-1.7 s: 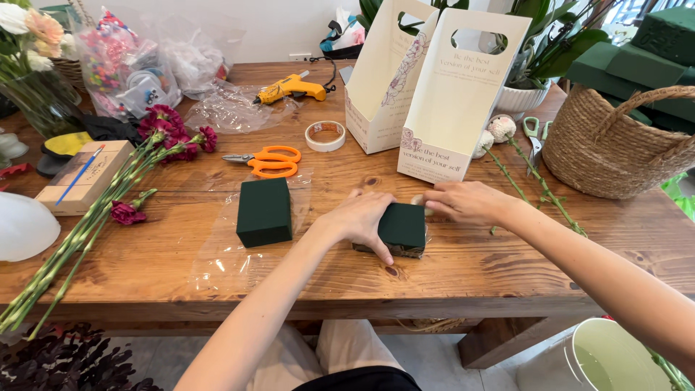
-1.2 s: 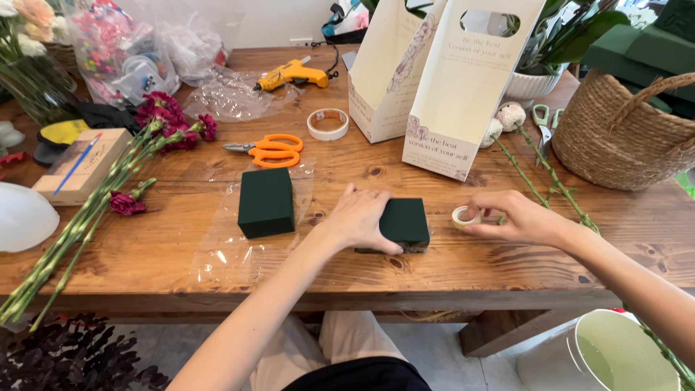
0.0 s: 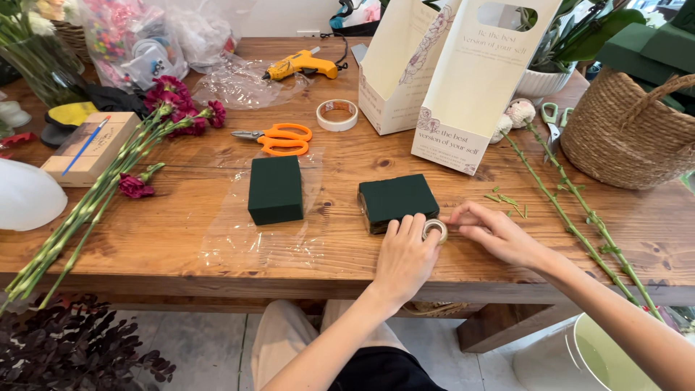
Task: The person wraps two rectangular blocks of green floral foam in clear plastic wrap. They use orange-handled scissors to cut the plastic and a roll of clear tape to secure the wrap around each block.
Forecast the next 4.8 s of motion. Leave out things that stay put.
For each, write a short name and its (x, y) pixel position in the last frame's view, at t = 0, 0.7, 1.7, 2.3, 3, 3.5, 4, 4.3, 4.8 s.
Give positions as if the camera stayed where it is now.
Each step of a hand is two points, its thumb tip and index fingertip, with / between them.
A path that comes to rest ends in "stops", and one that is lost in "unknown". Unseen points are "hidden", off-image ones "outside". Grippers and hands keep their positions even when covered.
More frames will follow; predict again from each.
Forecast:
green floral foam block wrapped in clear plastic: (399, 203) (398, 202) (395, 202) (390, 204) (390, 216) (396, 222) (410, 221) (412, 218) (438, 206)
small roll of clear tape: (434, 231) (414, 245) (329, 212) (325, 215) (347, 198) (354, 195) (359, 216) (360, 226) (450, 251)
left hand: (436, 249)/(434, 237) (435, 249)/(412, 252) (349, 217)/(332, 220) (343, 224)/(326, 223) (362, 217)/(341, 200) (368, 213)/(354, 202) (370, 226)/(360, 226) (377, 234)/(366, 242) (466, 266)/(454, 262)
right hand: (457, 228)/(446, 219) (423, 235)/(419, 169) (418, 236)/(415, 175) (384, 232)/(362, 165) (408, 243)/(364, 180) (421, 245)/(373, 195) (413, 267)/(469, 177) (400, 247)/(466, 188) (461, 264)/(500, 177)

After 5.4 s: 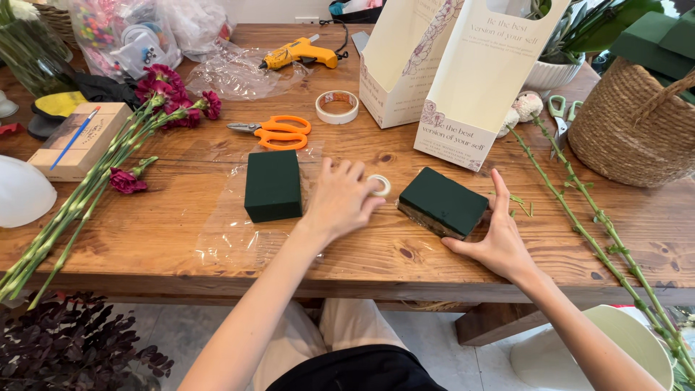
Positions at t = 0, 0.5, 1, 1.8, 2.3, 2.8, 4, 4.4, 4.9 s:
small roll of clear tape: (378, 186) (390, 177) (391, 225) (390, 236) (396, 208) (418, 218) (380, 179) (389, 197) (456, 250)
left hand: (385, 202)/(374, 191) (400, 191)/(390, 184) (410, 239)/(390, 235) (401, 247)/(391, 242) (406, 225)/(396, 217) (439, 232)/(421, 228) (393, 191)/(379, 186) (407, 211)/(395, 210) (474, 277)/(453, 253)
right hand: (444, 243)/(496, 167) (448, 244)/(488, 168) (461, 224)/(466, 139) (436, 255)/(463, 163) (441, 254)/(458, 162) (466, 235)/(489, 149) (447, 239)/(482, 160) (466, 241)/(468, 153) (462, 185)/(500, 142)

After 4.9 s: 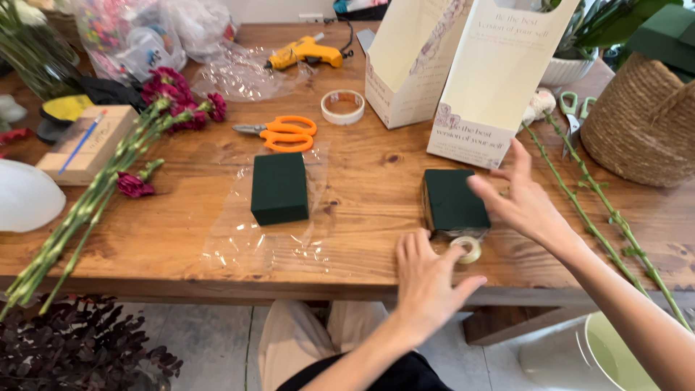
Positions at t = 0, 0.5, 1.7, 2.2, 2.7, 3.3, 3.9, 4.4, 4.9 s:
green floral foam block wrapped in clear plastic: (454, 203) (454, 208) (449, 211) (452, 213) (466, 216) (456, 236) (486, 235) (477, 238) (478, 237)
small roll of clear tape: (465, 250) (417, 254) (398, 182) (397, 186) (402, 198) (411, 207) (479, 290) (416, 230) (419, 198)
left hand: (483, 277)/(462, 253) (436, 262)/(422, 256) (410, 195)/(403, 186) (409, 199)/(400, 188) (410, 218)/(406, 202) (421, 232)/(412, 218) (494, 315)/(474, 293) (424, 248)/(413, 234) (433, 217)/(420, 204)
right hand: (470, 184)/(510, 139) (429, 218)/(468, 144) (437, 231)/(455, 154) (424, 225)/(442, 149) (476, 249)/(441, 174) (478, 254)/(421, 208) (469, 215)/(497, 152) (465, 257)/(481, 178) (464, 257)/(478, 179)

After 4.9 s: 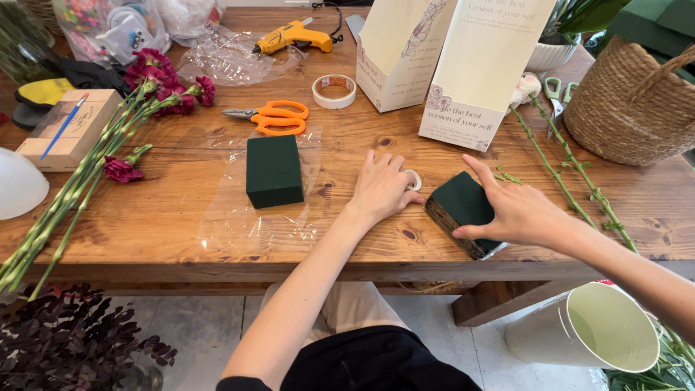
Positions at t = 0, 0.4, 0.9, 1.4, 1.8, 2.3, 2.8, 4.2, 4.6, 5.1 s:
green floral foam block wrapped in clear plastic: (467, 215) (473, 214) (445, 216) (441, 208) (435, 195) (440, 189) (440, 188) (430, 183) stops
small roll of clear tape: (409, 180) (404, 195) (381, 184) (395, 191) (403, 203) (414, 221) (371, 182) (386, 213) (375, 200) (379, 195)
left hand: (423, 198)/(410, 186) (417, 211)/(404, 196) (393, 202)/(379, 192) (404, 214)/(390, 197) (438, 236)/(418, 226) (433, 234)/(415, 225) (391, 194)/(375, 186) (400, 224)/(387, 216) (392, 209)/(377, 205) (394, 210)/(379, 199)
right hand: (454, 235)/(468, 159) (452, 235)/(443, 148) (468, 246)/(415, 179) (478, 228)/(400, 217) (449, 180)/(447, 129) (452, 222)/(441, 146) (451, 224)/(440, 146) (392, 189)/(430, 117) (392, 195)/(425, 120) (397, 199)/(421, 123)

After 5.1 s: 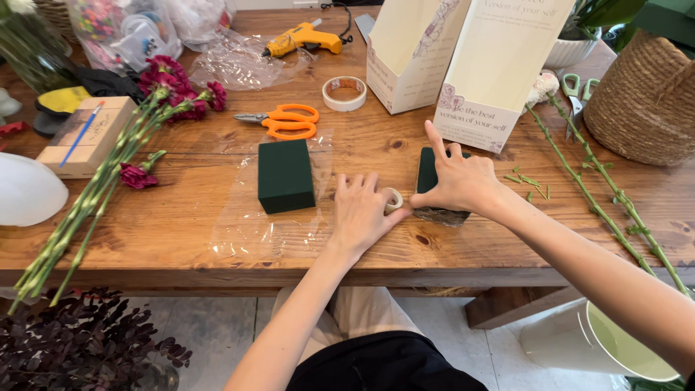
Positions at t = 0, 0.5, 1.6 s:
green floral foam block wrapped in clear plastic: (443, 187) (414, 174) (414, 178)
small roll of clear tape: (390, 199) (381, 197) (383, 212)
orange-handled scissors: (283, 122) (283, 122) (400, 121)
right hand: (407, 202)/(431, 125) (438, 204)/(397, 126) (384, 117)/(380, 138)

